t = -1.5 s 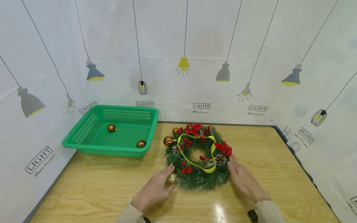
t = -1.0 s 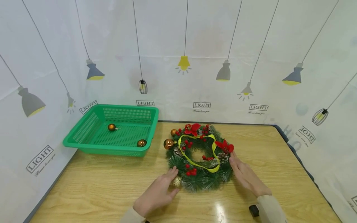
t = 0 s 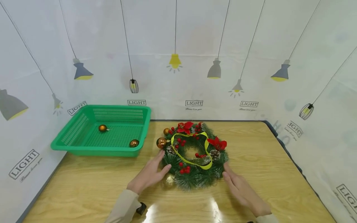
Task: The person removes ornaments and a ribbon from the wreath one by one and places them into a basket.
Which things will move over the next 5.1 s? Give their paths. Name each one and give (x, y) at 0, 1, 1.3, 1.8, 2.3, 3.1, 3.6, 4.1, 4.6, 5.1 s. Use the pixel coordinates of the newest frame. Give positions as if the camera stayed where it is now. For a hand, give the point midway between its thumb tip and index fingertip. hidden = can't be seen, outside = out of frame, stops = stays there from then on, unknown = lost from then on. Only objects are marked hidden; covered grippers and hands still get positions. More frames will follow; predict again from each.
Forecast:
glittery gold ball ornament: (170, 180) (174, 184) (176, 186) (179, 186) (182, 187) (186, 187) stops
large shiny copper ball ornament: (162, 143) (161, 147) (162, 148) (161, 150) (161, 152) (161, 154) stops
left hand: (169, 155) (171, 161) (171, 164) (172, 166) (172, 169) unknown
right hand: (223, 164) (221, 163) (222, 161) (222, 158) (222, 155) (218, 154) (217, 156) (217, 155) (217, 157) (214, 169)

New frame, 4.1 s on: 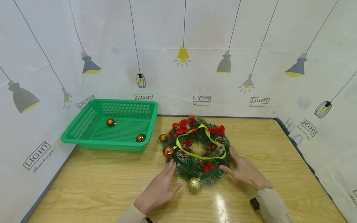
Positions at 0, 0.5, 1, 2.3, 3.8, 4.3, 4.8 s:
glittery gold ball ornament: (194, 185) (194, 184) (194, 183) (202, 177) (170, 149) (163, 143) (154, 135)
left hand: (180, 169) (188, 175) (195, 180) (202, 173) (172, 147) (166, 141) (157, 134)
right hand: (224, 153) (225, 155) (221, 167) stops

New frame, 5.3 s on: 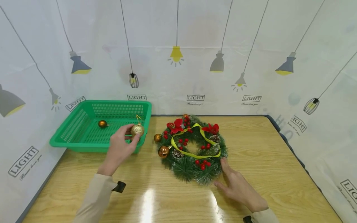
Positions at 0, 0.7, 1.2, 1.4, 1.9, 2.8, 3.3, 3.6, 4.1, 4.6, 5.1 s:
glittery gold ball ornament: (137, 131) (122, 127) (116, 124) (113, 124) (109, 123) (138, 127) stops
left hand: (141, 129) (125, 124) (119, 122) (117, 121) (113, 120) (133, 122) (148, 128) (157, 133) (168, 141) (169, 144) (168, 148)

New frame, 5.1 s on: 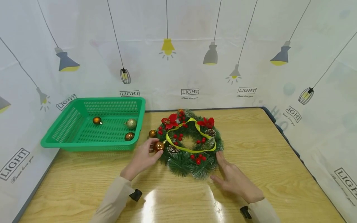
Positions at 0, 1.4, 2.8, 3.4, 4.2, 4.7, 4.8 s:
large shiny copper ball ornament: (159, 146) (164, 135) (125, 121) (111, 120) (103, 120) (98, 117) (99, 118)
left hand: (163, 144) (167, 133) (129, 120) (116, 117) (108, 117) (105, 114) (105, 114)

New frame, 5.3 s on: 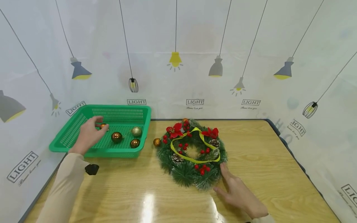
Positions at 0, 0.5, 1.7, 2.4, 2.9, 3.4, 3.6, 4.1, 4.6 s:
left hand: (111, 120) (127, 123) (166, 155) (169, 163) (169, 164) (171, 166) (172, 166) (173, 169) (176, 172)
right hand: (216, 172) (216, 172) (216, 172) (216, 171) (216, 171) (218, 169) (218, 168) (219, 167) (219, 164)

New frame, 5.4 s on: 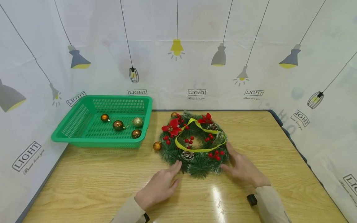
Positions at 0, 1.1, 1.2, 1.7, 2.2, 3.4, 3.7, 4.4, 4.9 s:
left hand: (181, 167) (176, 161) (176, 161) (178, 163) (180, 166) (186, 173) (188, 175) (185, 173) (170, 152)
right hand: (222, 151) (218, 167) (218, 167) (219, 164) (221, 163) (223, 158) (224, 156) (226, 154) (218, 169)

